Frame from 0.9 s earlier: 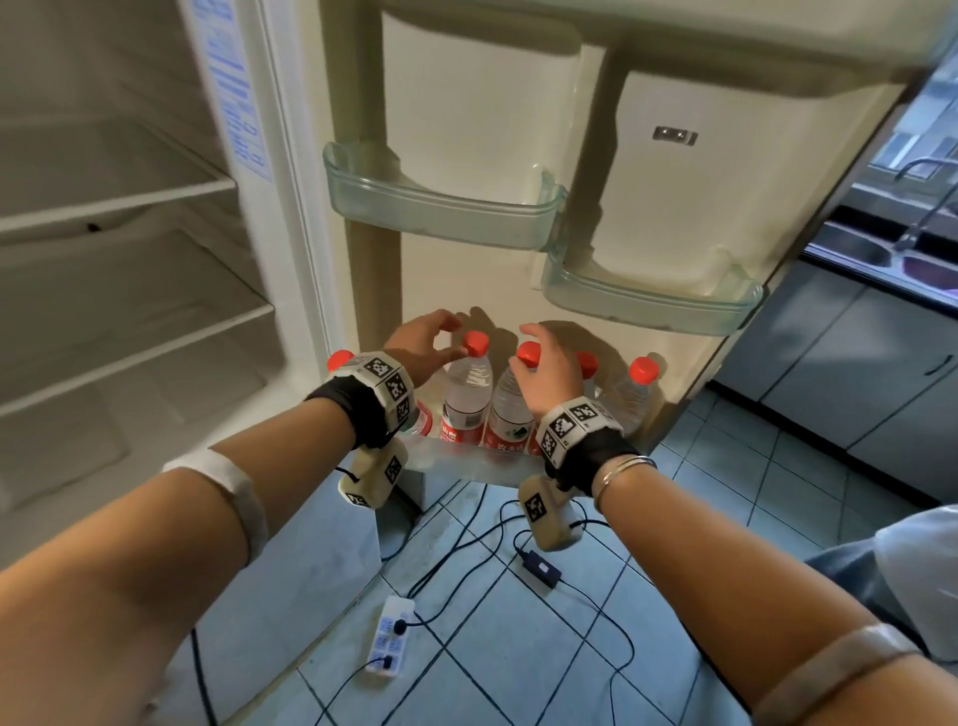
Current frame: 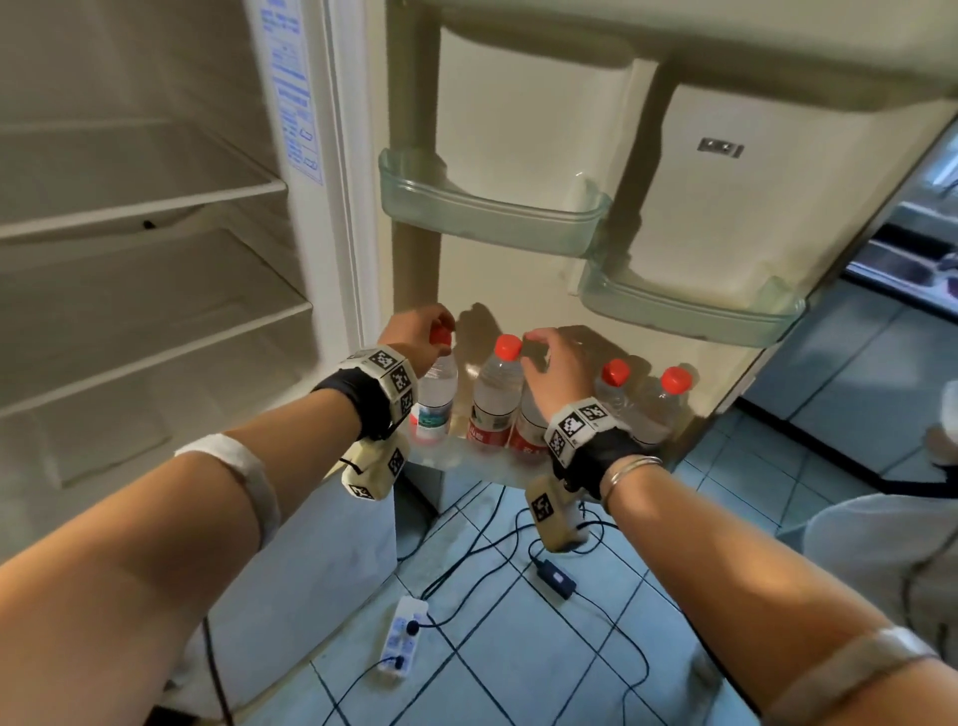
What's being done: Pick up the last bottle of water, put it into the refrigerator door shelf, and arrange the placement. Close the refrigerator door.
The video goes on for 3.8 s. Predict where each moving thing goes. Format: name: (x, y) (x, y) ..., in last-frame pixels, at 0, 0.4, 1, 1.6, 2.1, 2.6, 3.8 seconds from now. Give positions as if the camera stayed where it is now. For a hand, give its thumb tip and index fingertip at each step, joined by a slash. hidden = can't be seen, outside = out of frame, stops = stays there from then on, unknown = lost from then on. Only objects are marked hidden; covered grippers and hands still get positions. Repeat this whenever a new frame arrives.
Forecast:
refrigerator door: (621, 217) (621, 217) (621, 217) (626, 202) (650, 279) (588, 379) (44, 102)
left hand: (446, 346)/(452, 326) (449, 336)/(456, 327) (446, 305)/(455, 297) (428, 353)/(415, 314) (394, 462)/(383, 412) (225, 656)/(214, 578) outside
right hand: (524, 358)/(527, 339) (566, 360)/(564, 345) (766, 369)/(775, 353) (786, 332)/(827, 293) (834, 402)/(875, 385) (657, 679)/(729, 535) outside

